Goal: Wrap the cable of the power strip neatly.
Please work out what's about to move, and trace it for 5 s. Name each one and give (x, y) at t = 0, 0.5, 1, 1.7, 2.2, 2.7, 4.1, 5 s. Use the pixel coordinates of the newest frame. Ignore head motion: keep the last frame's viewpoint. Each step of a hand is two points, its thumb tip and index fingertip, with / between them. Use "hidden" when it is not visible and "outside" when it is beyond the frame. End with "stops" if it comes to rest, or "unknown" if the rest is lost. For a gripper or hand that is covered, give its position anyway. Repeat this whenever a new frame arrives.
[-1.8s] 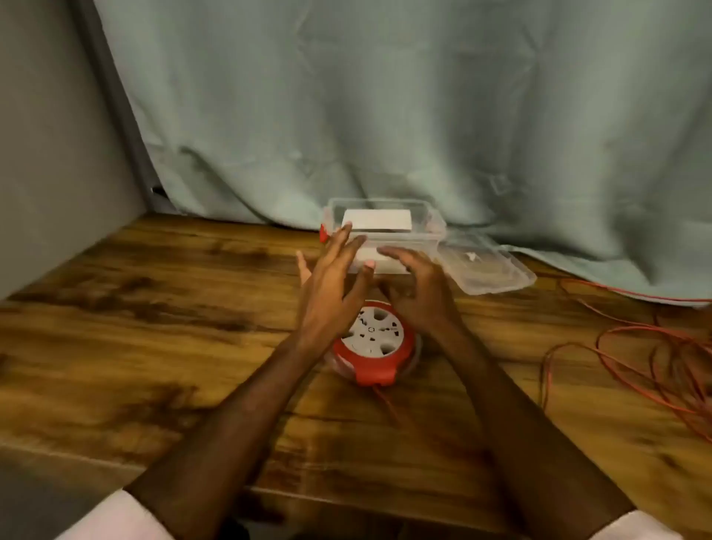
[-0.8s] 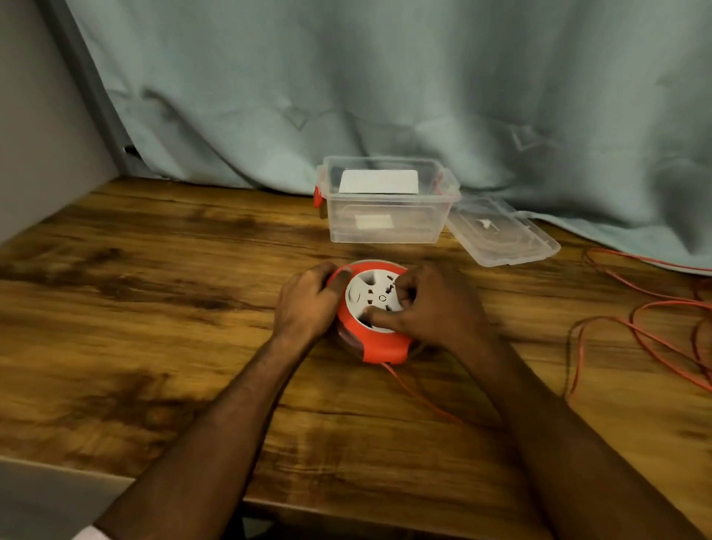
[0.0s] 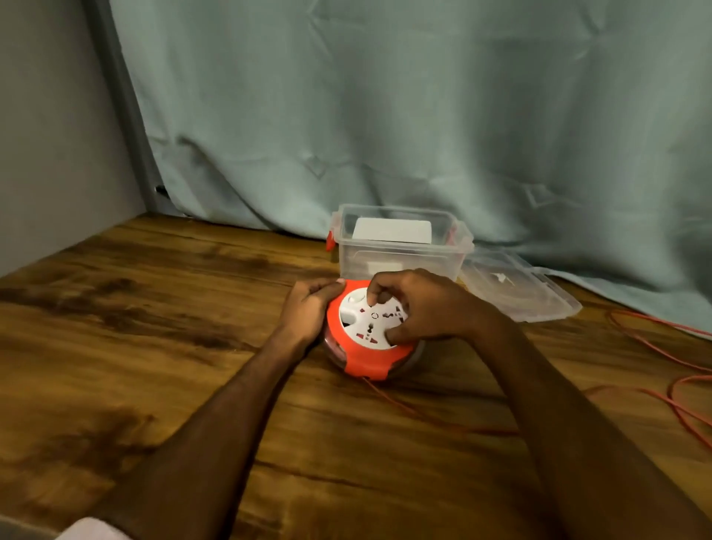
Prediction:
left hand: (341, 287)/(354, 291) (337, 278)/(347, 280) (335, 279)/(344, 280) (340, 280)/(348, 284) (338, 280)/(347, 283) (337, 279)/(344, 281) (344, 281)/(354, 287) (346, 283)/(356, 290)
right hand: (387, 339)/(372, 304) (354, 328)/(385, 312) (389, 316)/(351, 297) (356, 330)/(400, 313) (392, 318)/(353, 288) (353, 329)/(404, 316) (357, 332)/(408, 322) (372, 344)/(407, 318)

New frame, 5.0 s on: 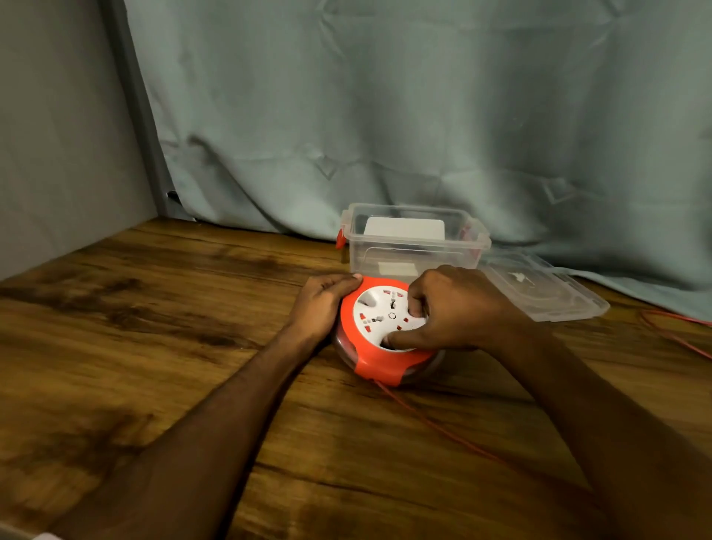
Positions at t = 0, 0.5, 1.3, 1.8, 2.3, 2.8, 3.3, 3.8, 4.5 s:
left hand: (357, 280)/(367, 287) (361, 276)/(366, 288) (361, 281)/(370, 293) (356, 274)/(366, 280) (352, 276)/(362, 279) (350, 275)/(359, 275) (352, 276)/(360, 277) (353, 276)/(363, 277) (355, 275)/(367, 280)
right hand: (385, 340)/(422, 314) (415, 325)/(391, 293) (411, 340)/(393, 299) (368, 325)/(423, 319) (413, 322)/(376, 282) (382, 336)/(420, 309) (411, 324)/(376, 284) (386, 337)/(421, 309) (412, 325)/(376, 285)

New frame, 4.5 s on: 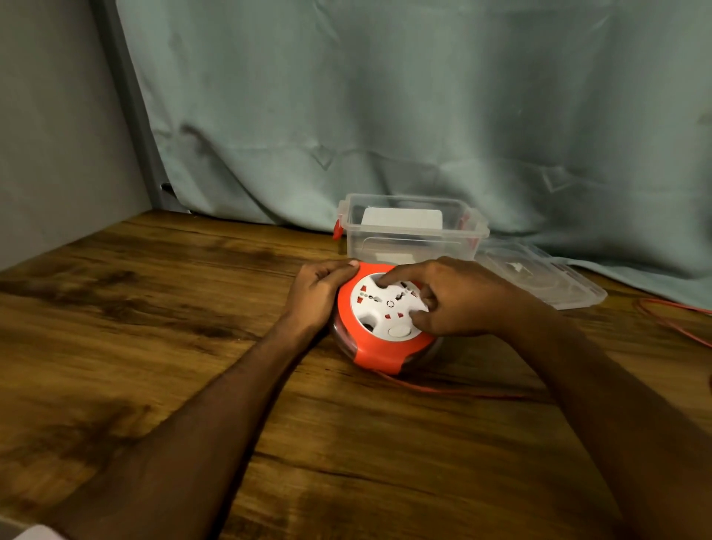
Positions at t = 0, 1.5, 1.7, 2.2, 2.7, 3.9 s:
right hand: (410, 314)/(374, 274) (403, 329)/(391, 282) (392, 334)/(413, 297) (377, 316)/(417, 315) (409, 331)/(392, 283) (408, 328)/(390, 281)

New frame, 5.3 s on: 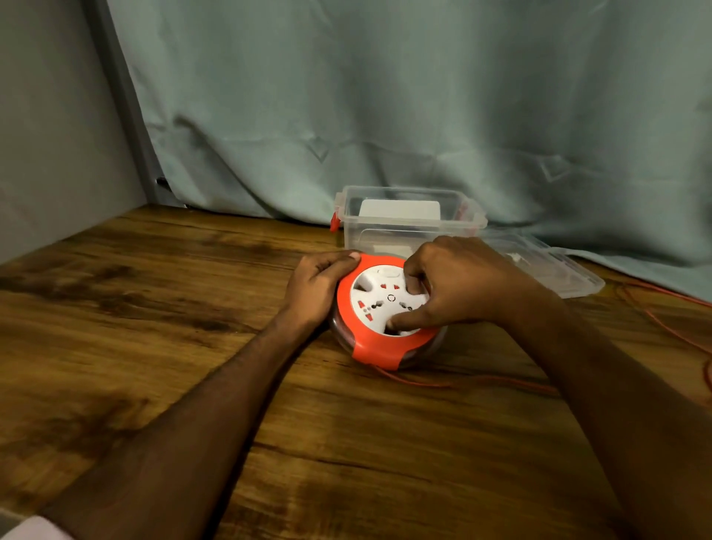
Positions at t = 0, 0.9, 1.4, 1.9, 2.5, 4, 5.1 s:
right hand: (390, 324)/(422, 291) (410, 313)/(379, 269) (367, 311)/(426, 303) (413, 308)/(376, 270) (373, 319)/(429, 301) (396, 301)/(416, 288) (369, 312)/(417, 304)

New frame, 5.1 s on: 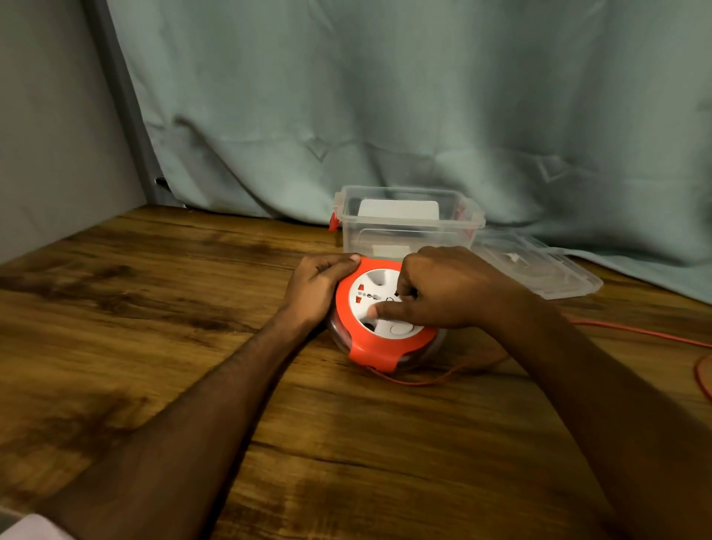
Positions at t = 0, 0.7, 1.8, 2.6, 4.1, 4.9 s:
right hand: (367, 311)/(415, 303) (404, 320)/(383, 271) (416, 308)/(369, 272) (379, 322)/(427, 299) (409, 302)/(367, 271) (403, 327)/(392, 282)

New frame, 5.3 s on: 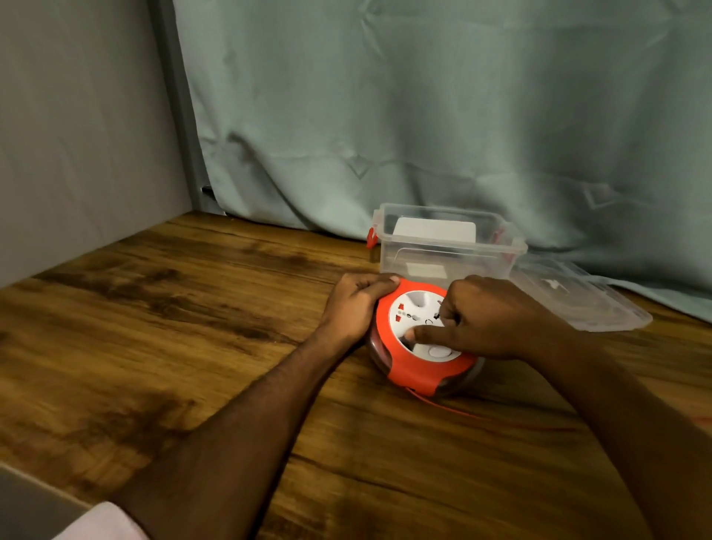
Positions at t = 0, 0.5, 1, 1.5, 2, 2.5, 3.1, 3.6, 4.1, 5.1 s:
right hand: (407, 336)/(469, 329) (450, 329)/(412, 295) (440, 341)/(419, 293) (419, 351)/(465, 325) (414, 321)/(456, 327) (448, 329)/(404, 292) (434, 354)/(442, 313) (411, 359)/(459, 327) (451, 332)/(407, 302) (444, 353)/(433, 304)

